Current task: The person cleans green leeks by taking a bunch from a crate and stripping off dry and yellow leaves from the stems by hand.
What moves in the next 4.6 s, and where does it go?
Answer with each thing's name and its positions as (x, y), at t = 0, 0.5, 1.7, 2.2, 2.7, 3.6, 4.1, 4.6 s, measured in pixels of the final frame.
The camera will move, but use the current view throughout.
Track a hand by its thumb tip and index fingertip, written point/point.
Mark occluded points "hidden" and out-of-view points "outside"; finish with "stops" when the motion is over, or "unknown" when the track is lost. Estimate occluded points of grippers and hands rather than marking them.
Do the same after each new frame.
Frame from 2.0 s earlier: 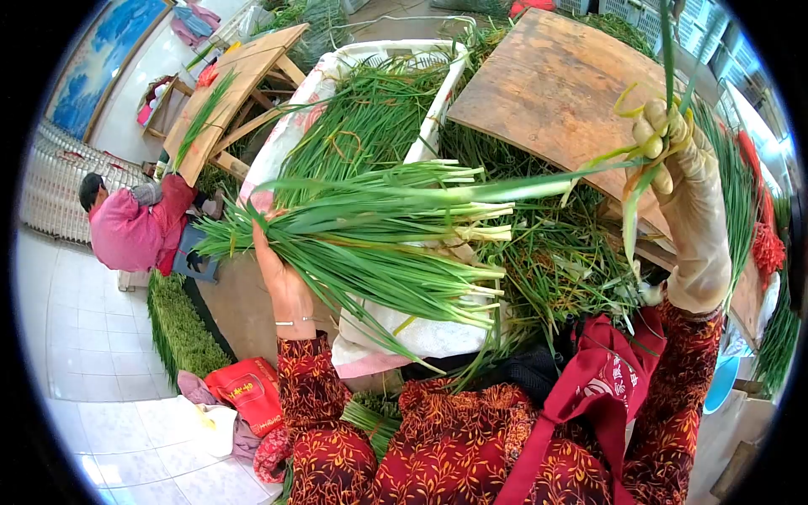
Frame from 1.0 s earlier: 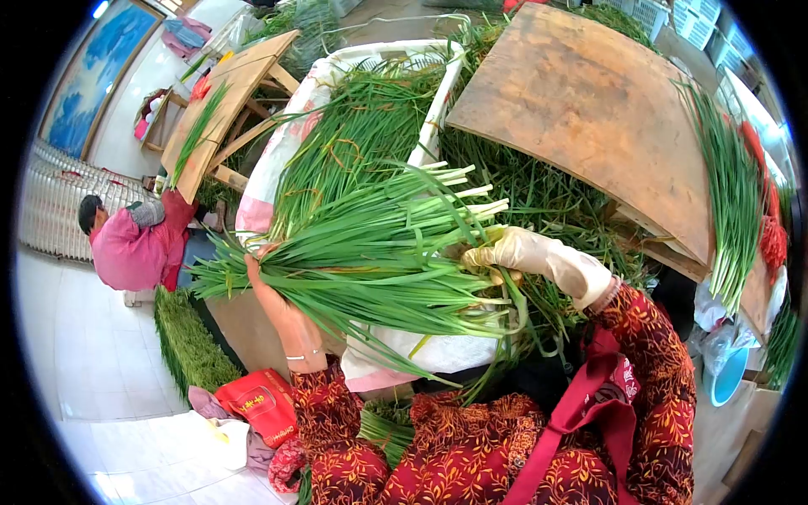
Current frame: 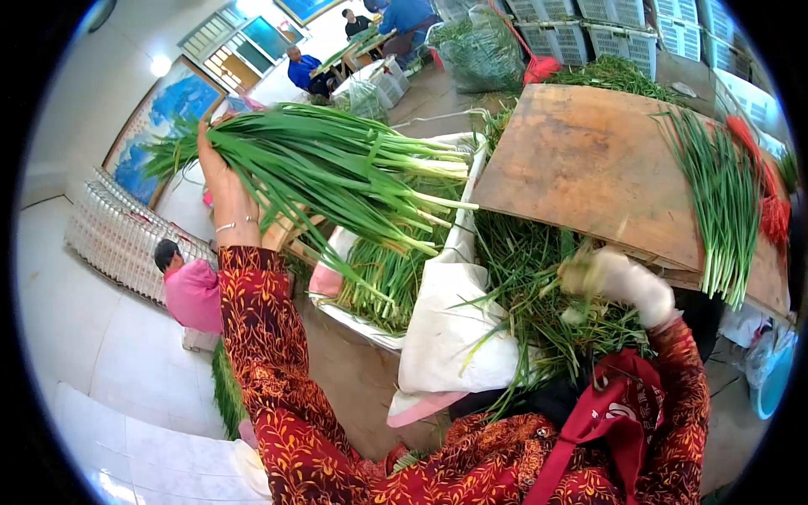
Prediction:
bunch of green leeks: (322, 167) (369, 130) (364, 155) (371, 140) (375, 143) (371, 163) (384, 153) (352, 167)
thin yellow leek leaf: hidden hidden hidden hidden hidden (583, 193) (563, 194) (576, 240)
left hand: (205, 125)/(230, 115) (217, 59)/(244, 57) (237, 84)/(252, 86) (257, 65)/(277, 68) (260, 66)/(272, 75) (243, 104)/(265, 96) (265, 79)/(279, 85) (241, 109)/(267, 103)
right hand: (569, 278)/(574, 271) (500, 220)/(475, 197) (574, 285)/(575, 278) (476, 233)/(478, 221) (479, 221)/(476, 209) (598, 246)/(588, 249) (473, 235)/(476, 226) (575, 285)/(577, 281)

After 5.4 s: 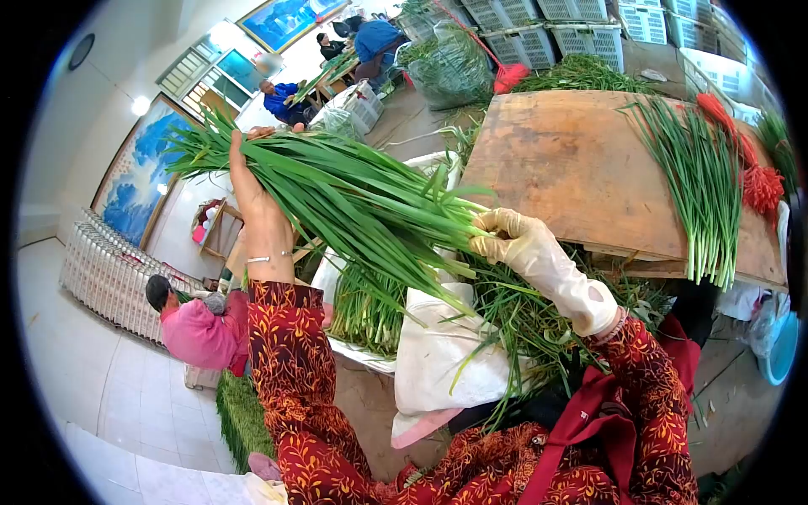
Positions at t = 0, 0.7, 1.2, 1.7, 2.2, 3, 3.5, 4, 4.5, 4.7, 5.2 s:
bunch of green leeks: (335, 193) (329, 200) (339, 199) (358, 182) (365, 209) (327, 231) (335, 224) (341, 230) (301, 224) (316, 216) (316, 221)
left hand: (232, 131)/(255, 133) (219, 146)/(236, 142) (223, 136)/(235, 133) (214, 137)/(231, 126) (231, 168)/(249, 166) (199, 187)/(214, 180) (206, 181)/(217, 182) (213, 182)/(226, 186) (178, 192)/(192, 180) (184, 180)/(197, 172) (199, 178)/(208, 183)
right hand: (477, 244)/(472, 233) (473, 295)/(468, 266) (500, 249)/(506, 269) (447, 282)/(422, 271) (452, 297)/(447, 271) (485, 272)/(487, 295) (458, 258)/(444, 255) (467, 265)/(456, 258) (535, 283)/(541, 259) (460, 249)/(445, 238) (495, 259)/(494, 253)

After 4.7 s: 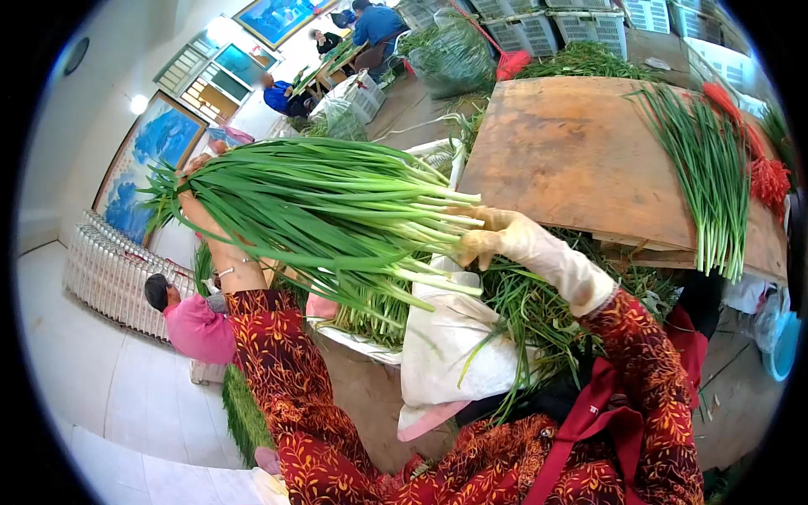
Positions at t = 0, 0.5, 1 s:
left hand: (179, 174)/(192, 165) (194, 171)/(203, 175) (197, 175)/(209, 179)
right hand: (468, 238)/(451, 226) (503, 248)/(501, 241) (504, 232)/(497, 225)

